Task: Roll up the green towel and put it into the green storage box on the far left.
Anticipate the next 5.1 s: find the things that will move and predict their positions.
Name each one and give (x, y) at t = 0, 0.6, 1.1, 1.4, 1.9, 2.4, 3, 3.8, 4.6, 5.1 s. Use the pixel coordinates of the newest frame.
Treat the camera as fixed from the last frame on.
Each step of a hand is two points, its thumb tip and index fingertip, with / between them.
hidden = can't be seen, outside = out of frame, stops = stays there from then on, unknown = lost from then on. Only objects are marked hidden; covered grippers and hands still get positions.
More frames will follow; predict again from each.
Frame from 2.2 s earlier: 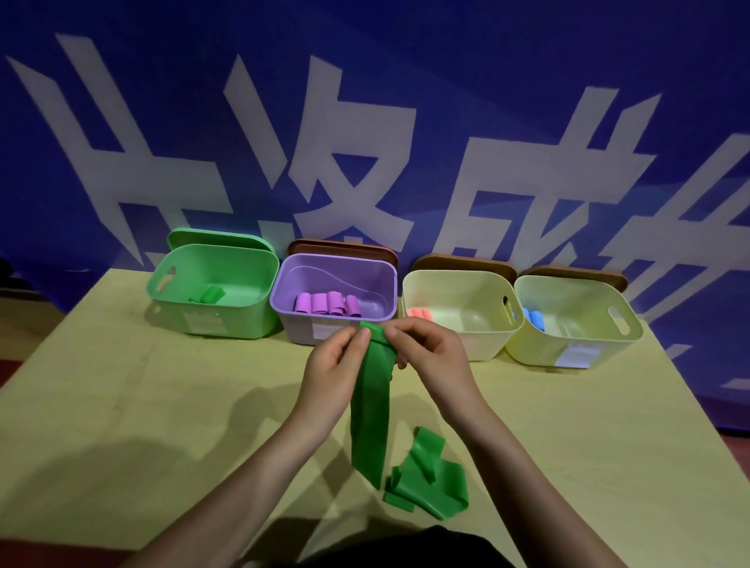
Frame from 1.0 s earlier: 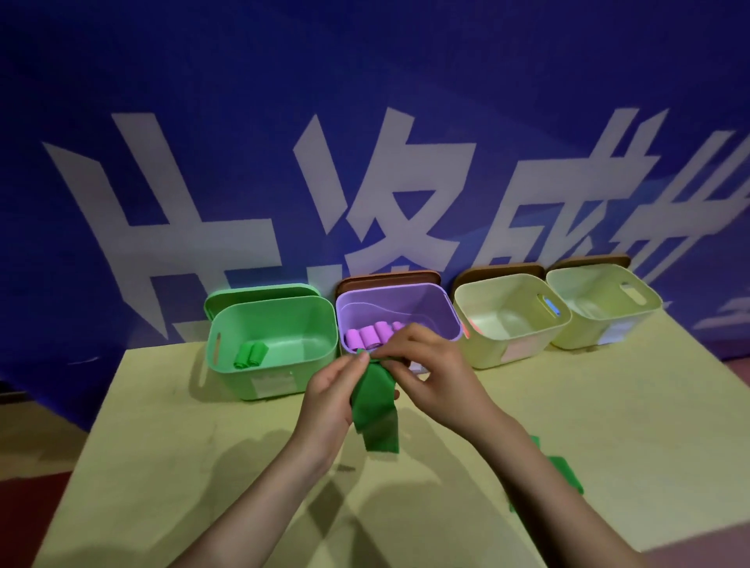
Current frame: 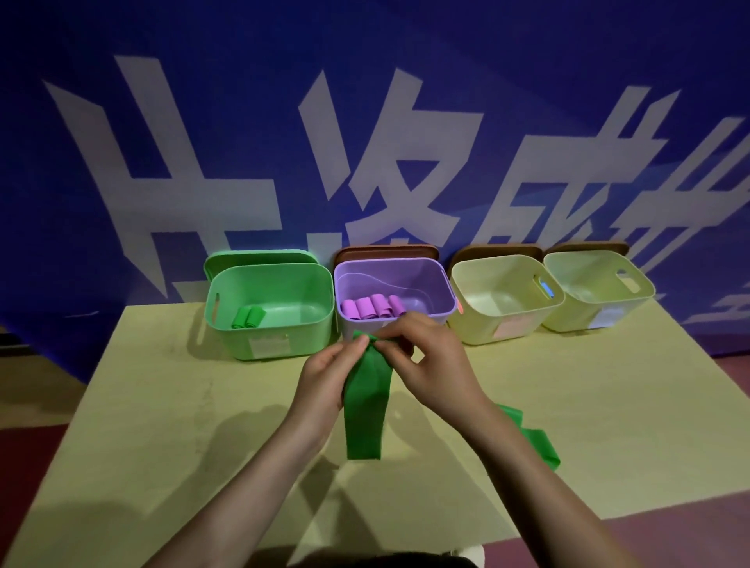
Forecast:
green towel strip: (367, 396) (383, 353) (362, 382) (361, 352) (360, 345) (364, 352) (367, 335) (355, 353) stops
left hand: (367, 338)/(379, 339) (376, 313)/(386, 321) (359, 313)/(357, 335) (352, 302)/(368, 303) (357, 303)/(369, 311) (359, 296)/(379, 300) (362, 303)/(370, 314) (351, 290)/(372, 298) (364, 300)/(365, 322) (346, 313)/(368, 317)
right hand: (378, 341)/(378, 340) (388, 316)/(382, 304) (363, 319)/(362, 323) (365, 307)/(358, 304) (366, 305)/(366, 306) (370, 303)/(365, 297) (372, 307)/(365, 296) (371, 307)/(359, 293) (367, 309)/(363, 307) (363, 311)/(360, 307)

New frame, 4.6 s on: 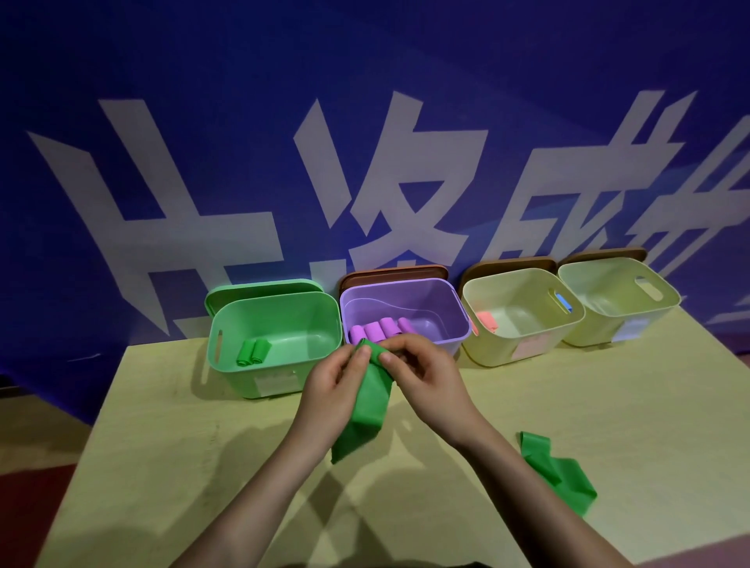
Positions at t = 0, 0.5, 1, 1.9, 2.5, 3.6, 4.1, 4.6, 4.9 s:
green towel strip: (369, 401) (372, 405) (345, 411) (349, 369) (359, 378) (360, 413) (354, 416) (365, 407) (365, 407)
left hand: (375, 344)/(378, 366) (357, 357)/(381, 362) (347, 351)/(357, 374) (339, 342)/(350, 361) (346, 348)/(364, 341) (353, 362)/(368, 375) (361, 364)/(374, 359) (357, 369)/(376, 373) (364, 364)/(372, 387)
right hand: (380, 353)/(375, 354) (375, 356)/(371, 352) (355, 364)/(362, 358) (349, 345)/(357, 348) (364, 345)/(353, 335) (368, 371)/(356, 356) (369, 370)/(354, 357) (371, 372)/(361, 360) (368, 377)/(357, 353)

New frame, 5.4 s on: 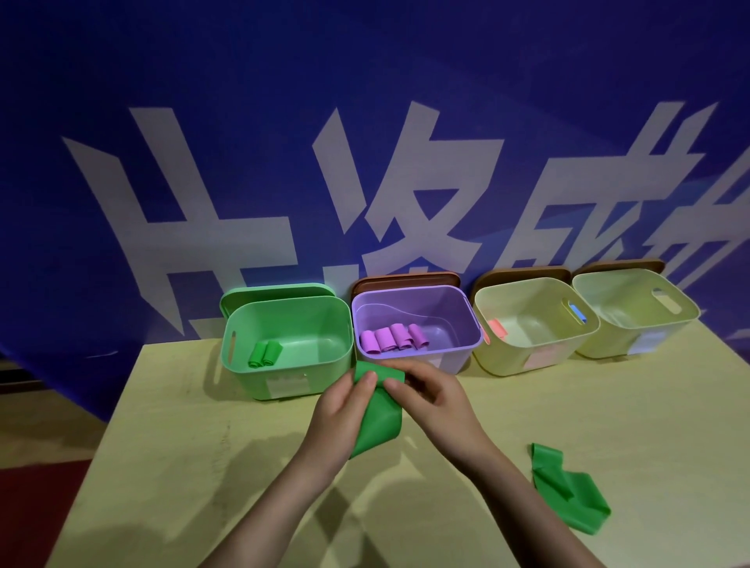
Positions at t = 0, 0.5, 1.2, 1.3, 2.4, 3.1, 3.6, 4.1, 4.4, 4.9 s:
green towel strip: (380, 408) (381, 385) (391, 394) (391, 393) (389, 386) (383, 384) (378, 384) (379, 377) (376, 378) (372, 368)
left hand: (373, 373)/(391, 364) (394, 387)/(402, 377) (383, 373)/(403, 391) (383, 367)/(403, 391) (377, 378)/(393, 395) (373, 376)/(391, 387) (365, 385)/(387, 399) (364, 374)/(385, 388) (363, 374)/(365, 403) (357, 375)/(367, 373)
right hand: (383, 382)/(374, 363) (395, 373)/(387, 361) (398, 379)/(387, 353) (398, 380)/(383, 354) (396, 380)/(388, 364) (399, 381)/(386, 358) (392, 382)/(377, 363) (395, 378)/(382, 362) (389, 389)/(378, 369) (381, 388)/(377, 362)

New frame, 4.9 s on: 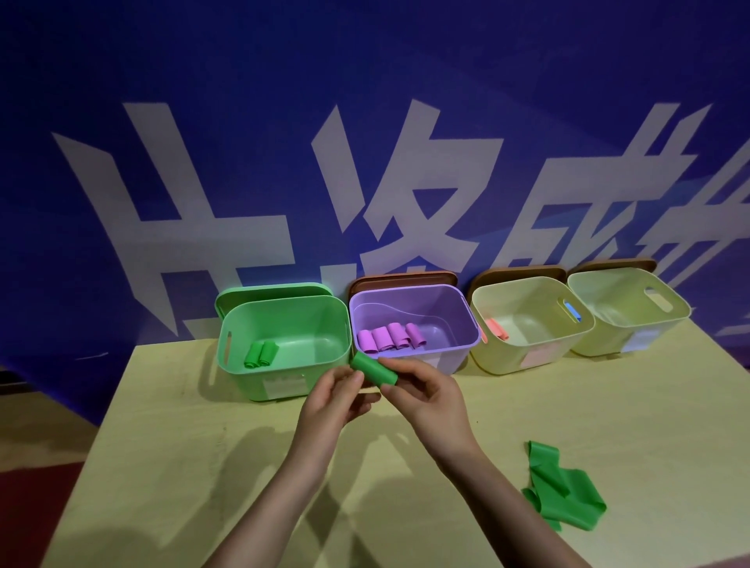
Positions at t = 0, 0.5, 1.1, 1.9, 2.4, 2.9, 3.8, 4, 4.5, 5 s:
green towel strip: (374, 369) (353, 374) (300, 324) (278, 349) (278, 351) (277, 350) (278, 352) (280, 351) (276, 345) (274, 349)
left hand: (358, 376)/(368, 373) (343, 375)/(347, 353) (294, 326)/(293, 316) (224, 341)/(228, 335) stops
right hand: (382, 389)/(378, 362) (361, 381)/(362, 371) (304, 329)/(295, 322) (283, 353)/(284, 354) (273, 349)/(282, 361) (282, 340)/(286, 353) (282, 347)/(294, 344) (287, 346)/(288, 354) (275, 347)/(280, 348) (279, 354)/(279, 352)

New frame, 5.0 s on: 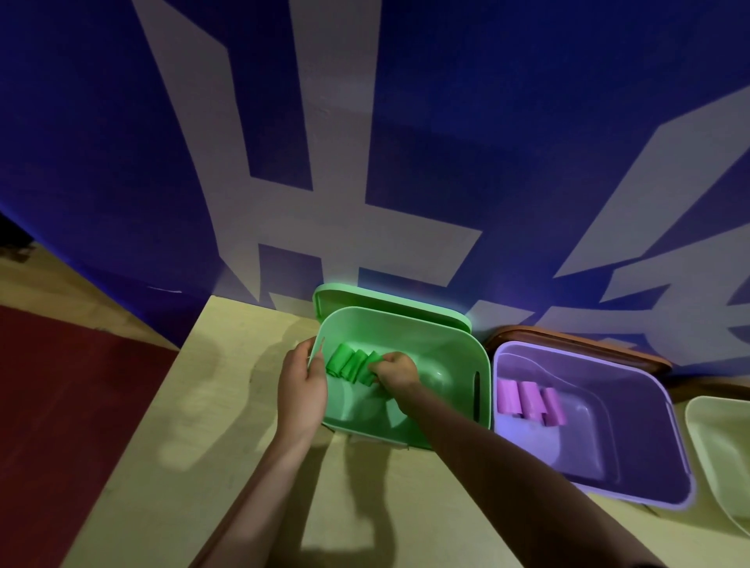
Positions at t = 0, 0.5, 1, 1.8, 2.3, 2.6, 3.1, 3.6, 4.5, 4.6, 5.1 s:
rolled green towel: (354, 364) (354, 364) (354, 364) (354, 364) (353, 366) (356, 367) (373, 340) (408, 396) (460, 519) (453, 517) (449, 482)
left hand: (319, 349)/(326, 338) (318, 350)/(324, 337) (319, 350)/(325, 337) (320, 350)/(326, 337) (319, 349)/(325, 338) (319, 349)/(325, 339) (323, 349)/(325, 336) (392, 382)/(430, 397) (436, 509)/(448, 470) (436, 510)/(445, 477) (437, 486)/(437, 447)
right hand: (372, 371)/(373, 373) (367, 364)/(379, 363) (377, 363)/(381, 377) (377, 361)/(379, 369) (354, 360)/(358, 346) (353, 368)/(362, 353) (379, 356)/(386, 337) (409, 399)/(407, 389) (500, 497)/(505, 504) (477, 510)/(474, 505) (446, 475)/(457, 462)

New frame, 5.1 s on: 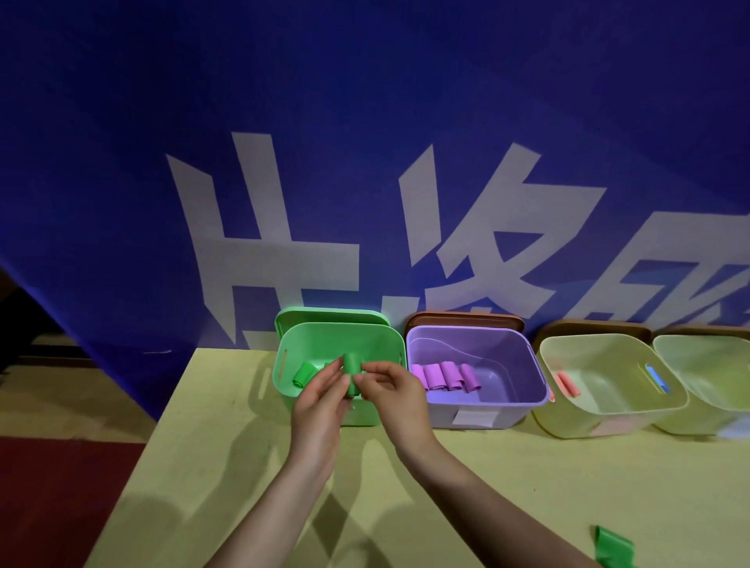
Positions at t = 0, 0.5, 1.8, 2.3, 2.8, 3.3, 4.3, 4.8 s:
rolled green towel: (353, 371) (348, 369) (320, 371) (313, 376) stops
green storage box: (340, 372) (340, 372) (353, 373) (355, 373) (357, 377) (339, 371) (328, 369) (328, 369)
crumpled green towel strip: (615, 550) (615, 550) (615, 550) (615, 550) (615, 550) (615, 550) (615, 550) outside
left hand: (348, 378)/(345, 357) (338, 375)/(340, 361) (287, 368)/(287, 365) (286, 363)/(289, 366) (285, 360)/(286, 363) (301, 367)/(295, 354) (601, 547)/(604, 542) (629, 557)/(621, 565)
right hand: (355, 375)/(361, 367) (346, 368)/(348, 370) (314, 365)/(319, 377) (310, 370)/(321, 368) (324, 350)/(333, 357) (388, 355)/(385, 363) outside outside

